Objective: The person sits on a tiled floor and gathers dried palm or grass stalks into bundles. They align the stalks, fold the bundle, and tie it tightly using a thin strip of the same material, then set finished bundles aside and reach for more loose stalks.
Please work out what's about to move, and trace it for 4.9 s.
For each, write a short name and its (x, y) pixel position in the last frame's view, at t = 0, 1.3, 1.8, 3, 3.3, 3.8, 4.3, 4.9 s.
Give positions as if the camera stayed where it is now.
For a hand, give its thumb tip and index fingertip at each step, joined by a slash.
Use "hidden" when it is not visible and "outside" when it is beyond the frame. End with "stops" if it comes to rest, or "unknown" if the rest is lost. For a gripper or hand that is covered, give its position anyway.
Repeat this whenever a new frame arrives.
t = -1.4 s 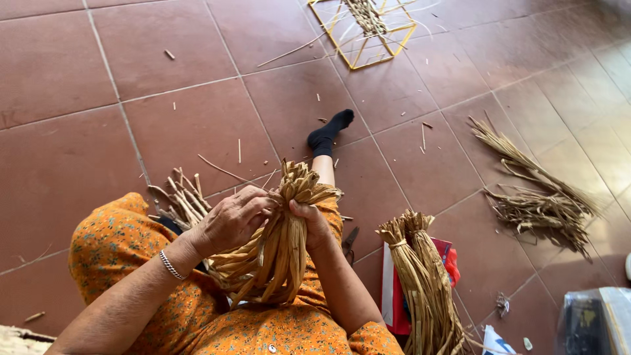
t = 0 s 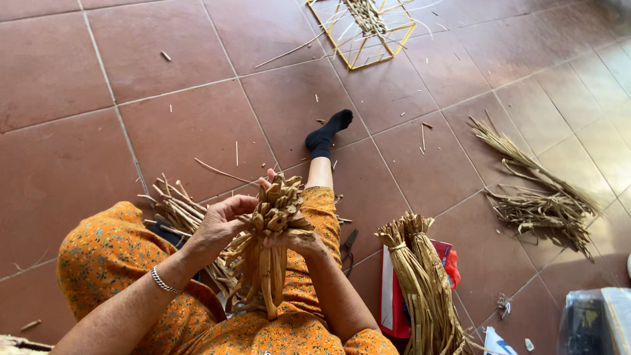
tied bundle of dried stalks: (268, 254) (278, 251) (270, 255) (267, 267) (269, 268) (272, 262) (272, 267) (267, 278)
left hand: (254, 216)/(261, 207) (293, 200)/(284, 195) (270, 213)/(286, 195) (279, 222)/(280, 209) (277, 224)/(281, 208) (281, 214)/(284, 200) (288, 213)/(289, 202) (266, 228)/(270, 224)
right hand: (264, 246)/(275, 171) (312, 197)/(292, 193) (300, 194)/(282, 193) (296, 209)/(281, 206) (300, 211)/(285, 206) (309, 204)/(289, 203) (308, 204)/(292, 204) (299, 211)/(289, 204)

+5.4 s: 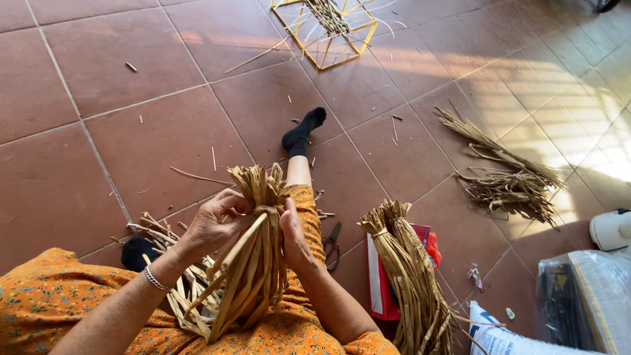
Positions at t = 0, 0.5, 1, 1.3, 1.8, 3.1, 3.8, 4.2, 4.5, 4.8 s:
tied bundle of dried stalks: (252, 261) (260, 257) (257, 258) (258, 260) (260, 263) (248, 196) (331, 208) (582, 320) (531, 329) (444, 319)
left hand: (255, 218)/(254, 210) (258, 212)/(245, 191) (253, 212)/(250, 201) (253, 211)/(255, 198) (250, 209)/(252, 195) (263, 198)/(251, 162) (238, 234)/(235, 213) (194, 233)/(190, 219) (206, 236)/(206, 223) (195, 237)/(193, 226)
right hand: (290, 211)/(272, 198) (270, 222)/(268, 199) (267, 221)/(264, 198) (267, 220)/(266, 204) (261, 229)/(257, 209) (233, 244)/(245, 188) (416, 200)/(417, 198) (583, 314)/(619, 323) (488, 286)/(496, 269) (410, 292)/(427, 270)

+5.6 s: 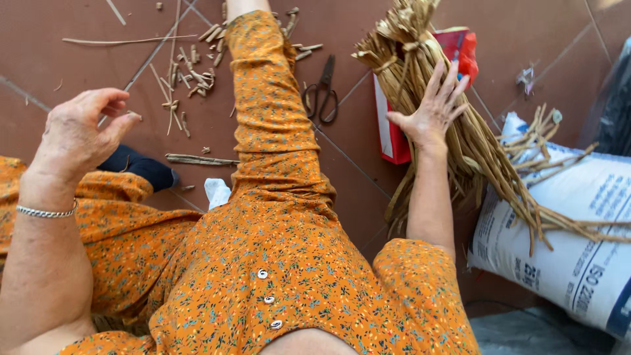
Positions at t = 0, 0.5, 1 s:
tied bundle of dried stalks: (458, 120) (458, 114) (387, 77)
left hand: (135, 117)/(122, 99) (87, 119)/(67, 101) (31, 106)/(7, 99)
right hand: (392, 117)/(448, 65) (408, 97)/(451, 49) (205, 32)/(194, 22)

